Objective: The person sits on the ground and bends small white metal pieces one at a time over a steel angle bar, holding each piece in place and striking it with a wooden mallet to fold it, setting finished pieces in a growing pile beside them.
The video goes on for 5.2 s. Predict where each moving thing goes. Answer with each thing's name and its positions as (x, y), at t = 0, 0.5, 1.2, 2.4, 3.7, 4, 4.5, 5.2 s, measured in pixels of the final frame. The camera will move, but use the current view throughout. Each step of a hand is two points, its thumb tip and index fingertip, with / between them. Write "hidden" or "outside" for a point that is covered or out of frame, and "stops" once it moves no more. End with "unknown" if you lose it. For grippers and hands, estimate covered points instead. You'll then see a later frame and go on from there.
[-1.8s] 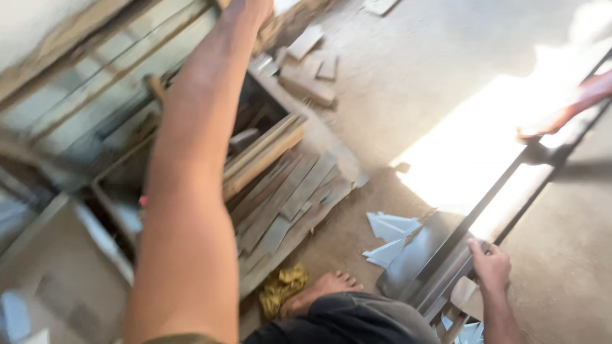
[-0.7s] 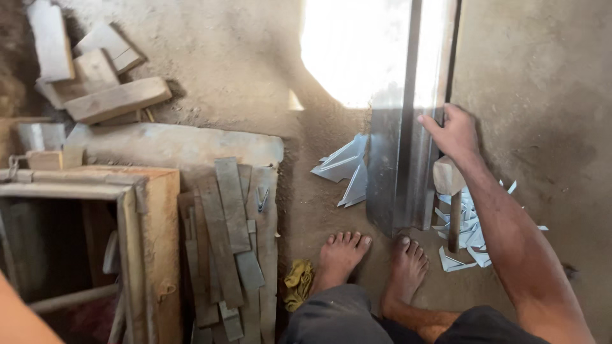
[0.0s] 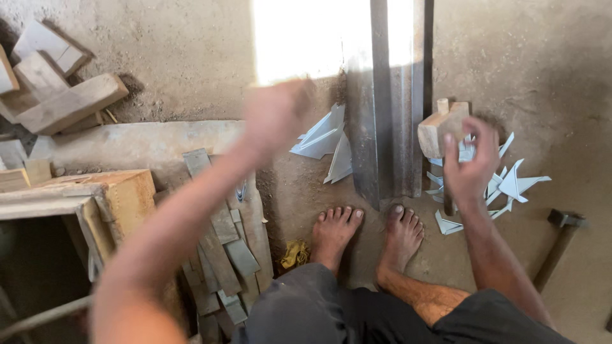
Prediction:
wooden mallet: (444, 130) (443, 132) (442, 133) (449, 134) (512, 148) (427, 147) (517, 144) (424, 137)
white triangular metal piece: hidden hidden (315, 162) (381, 148) (381, 149) (378, 151) (383, 144) (378, 149)
long steel bar: (387, 96) (387, 96) (386, 114) (418, 123) stops
left hand: (319, 142)/(325, 130) (317, 152)/(315, 139) (344, 178)/(333, 165) (380, 153)/(378, 137) (380, 149)/(382, 136) (379, 150)/(381, 137) (379, 147)/(378, 140) (379, 145)/(366, 141)
right hand: (450, 137)/(464, 122) (445, 188)/(460, 179) (406, 189)/(392, 184) (450, 195)/(464, 185) (477, 223)/(468, 227) (444, 212)/(448, 214) (462, 206)/(450, 213) (463, 204)/(444, 210)

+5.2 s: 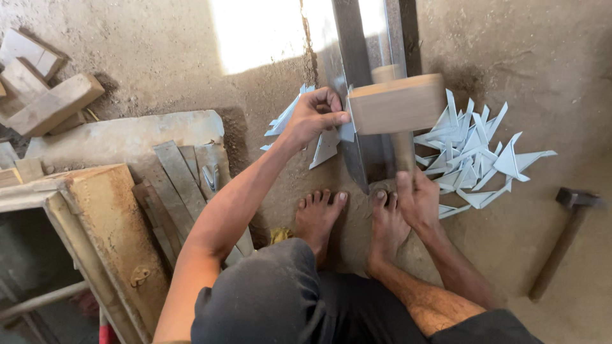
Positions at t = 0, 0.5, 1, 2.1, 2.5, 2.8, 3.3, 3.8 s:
wooden mallet: (397, 105) (486, 117) (506, 99) (434, 109) (426, 121) (426, 121) (457, 149) (398, 115)
white triangular metal piece: (347, 122) (358, 117) (387, 96) (389, 98) (373, 191) (337, 109) (334, 100) (335, 101)
left hand: (346, 117)/(334, 114) (362, 140)/(351, 132) (384, 91)/(370, 74) (378, 86)/(380, 82) (362, 204)/(366, 183) (332, 109)/(327, 110) (320, 96)/(316, 91) (323, 95)/(317, 94)
right hand: (441, 177)/(423, 185) (445, 182)/(436, 187) (452, 181)/(458, 169) (437, 181)/(459, 162) (385, 210)/(378, 202) (419, 173)/(440, 155) (424, 193)/(426, 191) (407, 180)/(417, 184)

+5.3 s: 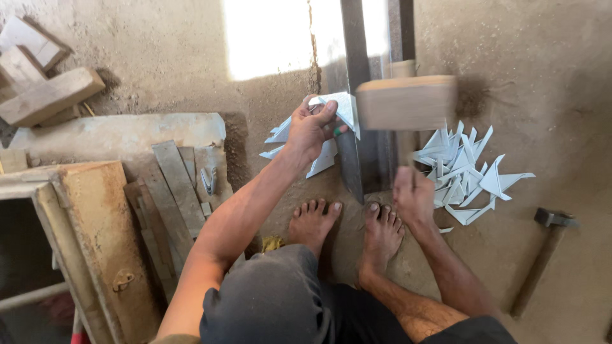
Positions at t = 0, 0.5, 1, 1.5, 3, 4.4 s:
wooden mallet: (405, 103) (548, 174) (515, 105) (426, 99) (427, 119) (392, 152)
white triangular metal piece: (342, 109) (349, 111) (348, 111) (344, 110) (391, 115) hidden
white triangular metal piece: (273, 153) (273, 153) (273, 153) (273, 153) (273, 153) (292, 121)
left hand: (335, 104)/(332, 104) (349, 111)/(335, 98) (350, 111)/(336, 101) (350, 113)/(334, 95) (370, 141)/(376, 124) (290, 151)/(290, 132)
right hand: (421, 170)/(406, 188) (453, 203)/(425, 205) (440, 174)/(412, 188) (410, 173)/(401, 189) (432, 181)/(440, 169) (394, 207)/(395, 199)

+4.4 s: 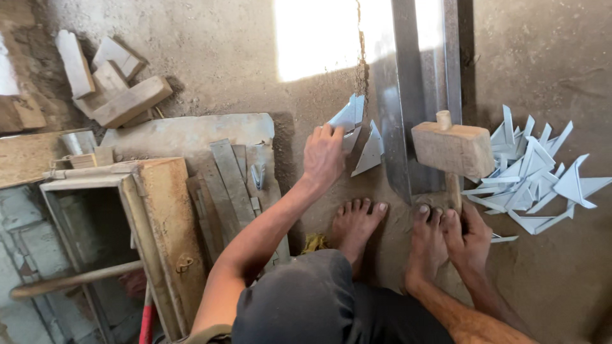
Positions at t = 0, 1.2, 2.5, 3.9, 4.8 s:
wooden mallet: (452, 150) (464, 121) (456, 111) outside (560, 119)
white triangular metal piece: (343, 118) (393, 133) (399, 129) (407, 121) (457, 109)
left hand: (339, 149)/(339, 129) (394, 136)/(395, 120) (393, 134)/(394, 120) (398, 128)/(385, 123) (440, 91)/(438, 83)
right hand: (453, 210)/(454, 202) (465, 197)/(467, 192) (468, 192)/(473, 201) (539, 224)/(506, 218) (523, 203)/(526, 193)

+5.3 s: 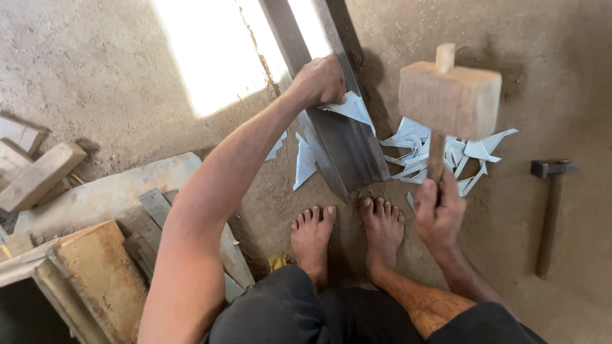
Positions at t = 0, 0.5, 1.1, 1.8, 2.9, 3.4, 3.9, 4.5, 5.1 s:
wooden mallet: (449, 100) (412, 101) (394, 118) (398, 117) (381, 119) (476, 122) outside (380, 91) (403, 87)
white triangular metal piece: (353, 109) (355, 110) (333, 114) (305, 118) stops
left hand: (344, 98)/(339, 91) (341, 98)/(340, 93) (341, 160)/(340, 155) (292, 118)/(290, 116) (293, 119)/(286, 119) (292, 118)/(285, 119) (293, 112)/(284, 111) (294, 116)/(286, 114) (294, 118)/(287, 117)
right hand: (424, 176)/(422, 163) (416, 182)/(418, 168) (391, 186)/(401, 157) (399, 179)/(414, 158) (395, 178)/(406, 181) (429, 192)/(418, 190) (384, 95)/(374, 136) (391, 159)/(387, 177) (404, 167)/(394, 183)

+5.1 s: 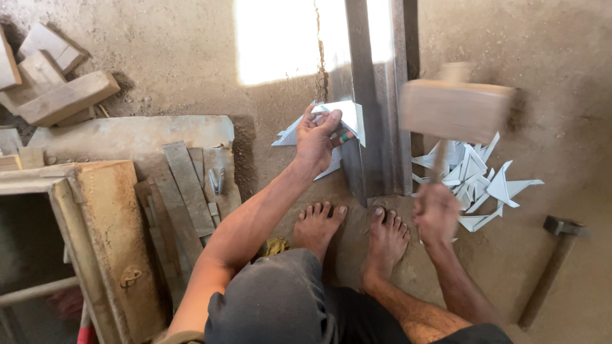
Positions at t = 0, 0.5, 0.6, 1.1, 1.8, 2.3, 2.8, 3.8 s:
wooden mallet: (456, 112) (538, 132) (422, 107) (492, 119) (448, 99) (444, 107) (451, 113) (468, 125)
white triangular metal piece: (348, 117) (348, 117) (345, 115) (352, 116) (349, 114) (355, 102) (395, 90) (389, 114)
left hand: (337, 112)/(329, 110) (338, 110)/(331, 107) (338, 110)/(332, 107) (351, 112)/(338, 94) (351, 116)/(337, 103) (354, 101)/(347, 92) (369, 115)/(389, 89) (372, 132)/(379, 118)
right hand: (434, 190)/(418, 203) (434, 180)/(413, 192) (420, 173)/(406, 192) (455, 195)/(432, 204) (427, 175)/(407, 193) (425, 170)/(409, 187) unknown

